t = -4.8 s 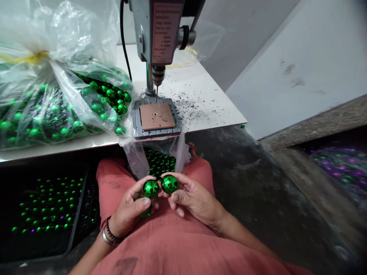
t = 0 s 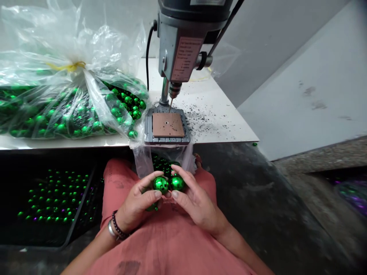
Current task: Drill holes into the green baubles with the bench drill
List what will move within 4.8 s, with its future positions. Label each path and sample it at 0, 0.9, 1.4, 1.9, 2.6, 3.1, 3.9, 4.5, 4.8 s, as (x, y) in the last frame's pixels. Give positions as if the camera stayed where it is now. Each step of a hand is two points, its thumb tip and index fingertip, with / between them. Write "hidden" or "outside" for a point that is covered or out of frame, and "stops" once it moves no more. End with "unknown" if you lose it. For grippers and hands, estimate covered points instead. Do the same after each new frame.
shiny green bauble: (161, 185) (158, 182) (157, 184) (161, 189) (160, 182) (157, 174) hidden hidden hidden
shiny green bauble: (177, 183) (174, 183) (172, 184) (176, 184) (173, 177) (172, 171) hidden hidden hidden
shiny green bauble: (153, 205) (150, 200) (149, 203) (152, 205) (151, 197) (148, 189) (156, 176) (177, 148) (177, 146)
left hand: (160, 193)/(161, 173) (159, 187)/(162, 171) (158, 188)/(161, 174) (161, 192)/(164, 184) (156, 174)/(166, 184) (153, 166)/(162, 176) (158, 150)/(162, 154) (167, 142)/(170, 137) (178, 151)/(175, 138)
right hand: (175, 190)/(172, 167) (174, 193)/(167, 173) (171, 193)/(166, 177) (172, 193)/(169, 177) (171, 179)/(169, 172) (168, 177)/(169, 163) (178, 164)/(180, 152) (174, 159)/(176, 140) (176, 156)/(180, 137)

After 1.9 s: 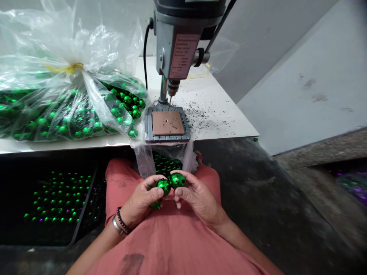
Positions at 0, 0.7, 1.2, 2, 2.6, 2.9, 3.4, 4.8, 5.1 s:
shiny green bauble: (163, 186) (162, 180) (159, 172) hidden hidden hidden hidden hidden hidden
shiny green bauble: (178, 181) (175, 174) (174, 169) hidden hidden hidden hidden hidden hidden
shiny green bauble: (155, 202) (154, 195) (150, 187) (158, 174) (178, 146) (177, 143) (163, 112) (167, 118) (168, 119)
drill feed lever with red knob: (221, 24) (221, 24) (221, 24) (221, 24) (221, 24) (221, 24) (221, 24) (221, 24) outside
left hand: (163, 190)/(166, 181) (157, 173)/(168, 181) (155, 165)/(164, 174) (159, 149)/(163, 153) (167, 141)/(171, 136) (179, 149)/(175, 137) (166, 110)/(164, 110) (170, 121)/(167, 113) (170, 121)/(167, 115)
right hand: (175, 189)/(171, 174) (173, 177)/(171, 170) (170, 175)/(170, 161) (180, 161)/(181, 150) (175, 157)/(177, 138) (178, 153)/(181, 135) (192, 140)/(187, 138) outside outside

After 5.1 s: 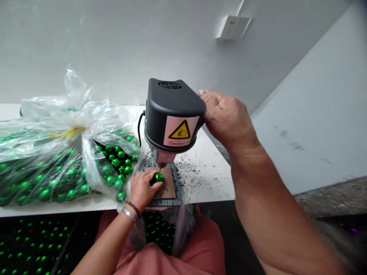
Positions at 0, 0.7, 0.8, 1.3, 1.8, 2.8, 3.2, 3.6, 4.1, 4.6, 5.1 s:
shiny green bauble: (158, 179) (159, 178) (159, 178) (158, 178) (155, 219) hidden hidden hidden hidden hidden hidden
shiny green bauble: hidden hidden hidden hidden hidden (136, 168) (148, 176) (152, 178) (150, 178) (153, 173) (156, 176)
drill feed lever with red knob: (203, 121) (201, 161) (200, 162) (208, 147) (203, 133) (201, 135) (201, 137) (202, 139) (203, 138) (203, 140) (205, 142)
left hand: (160, 182)/(158, 173) (160, 183)/(158, 173) (160, 183)/(158, 173) (160, 183)/(157, 174) (152, 213)/(154, 191) (139, 168)/(137, 163) (152, 179)/(151, 170) (155, 183)/(152, 172) (152, 183)/(151, 172) (157, 179)/(154, 171) (160, 182)/(157, 171)
right hand: (207, 82)/(200, 109) (205, 166)/(205, 167) (203, 168)/(204, 170) (216, 142)/(209, 146) (219, 107)/(209, 121) (220, 108)/(213, 123) (221, 108)/(217, 124) (226, 113)/(219, 123) (222, 112)/(220, 125) (225, 114)/(226, 127) (227, 116)/(223, 125)

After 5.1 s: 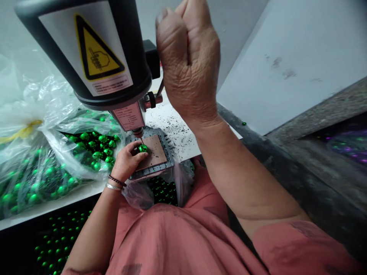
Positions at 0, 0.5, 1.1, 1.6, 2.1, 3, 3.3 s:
shiny green bauble: (142, 149) (145, 148) (141, 147) (146, 148) (145, 150) (136, 164) (149, 204)
drill feed lever with red knob: (162, 84) (161, 85) (164, 88) (163, 87) (169, 113) (162, 77) (160, 56)
left hand: (147, 153)/(143, 144) (149, 152)/(148, 143) (145, 150)/(143, 141) (150, 153)/(148, 142) (148, 154)/(147, 143) (139, 170)/(140, 156) (149, 211)/(156, 195)
right hand: (167, 13)/(173, 40) (165, 12)/(175, 42) (166, 11)/(176, 40) (166, 31)/(176, 56) (171, 113)/(173, 118) (142, 6)/(151, 39) (181, 105)/(193, 95)

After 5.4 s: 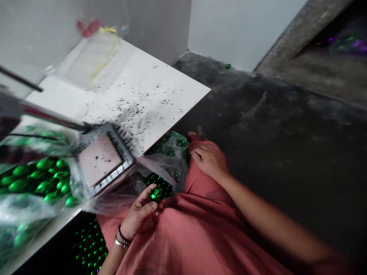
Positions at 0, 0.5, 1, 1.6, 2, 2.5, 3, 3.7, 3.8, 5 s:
shiny green bauble: (156, 194) (118, 240) (57, 214) (77, 168) (87, 160) (91, 162) (88, 162) (86, 164) (86, 164) hidden
left hand: (157, 200)/(157, 184) (123, 252)/(117, 222) (55, 223)/(61, 202) (77, 170)/(82, 157) (89, 165)/(88, 152) (91, 165)/(89, 152) (92, 166)/(90, 154) (90, 167)/(90, 157) (90, 168)/(90, 158) (51, 195)/(59, 179)
right hand: (193, 152)/(194, 155) (182, 176)/(185, 170) (179, 174)/(183, 173) (180, 168)/(181, 170) (179, 168)/(179, 171) unknown

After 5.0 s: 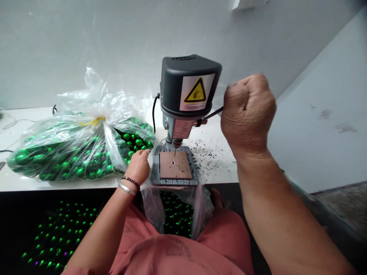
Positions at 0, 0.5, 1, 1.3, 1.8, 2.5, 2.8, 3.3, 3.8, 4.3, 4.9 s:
shiny green bauble: hidden (144, 162) (156, 157) (166, 157) (172, 157) (174, 159) (175, 159) (174, 159) (178, 182) hidden hidden
shiny green bauble: hidden hidden (149, 169) (161, 168) hidden hidden hidden hidden hidden (160, 163) (171, 156)
drill feed lever with red knob: (218, 112) (218, 113) (220, 113) (222, 114) (224, 117) (222, 124) (219, 132) (213, 142) (220, 110) (221, 111) (214, 106)
left hand: (147, 160)/(151, 155) (145, 166)/(146, 155) (155, 154)/(157, 157) (171, 158)/(169, 156) (175, 160)/(173, 154) (178, 162)/(175, 155) (178, 163)/(178, 157) (178, 162)/(178, 159) (179, 182)/(177, 174) (169, 167)/(164, 158) (177, 160)/(173, 155)
right hand: (239, 82)/(233, 97) (239, 84)/(233, 100) (244, 86)/(234, 103) (244, 86)/(238, 103) (245, 88)/(243, 104) (235, 121)/(231, 128) (224, 134)/(226, 138) (216, 148)/(219, 147) (240, 77)/(234, 97) (238, 81)/(239, 99) (226, 63)/(234, 79)

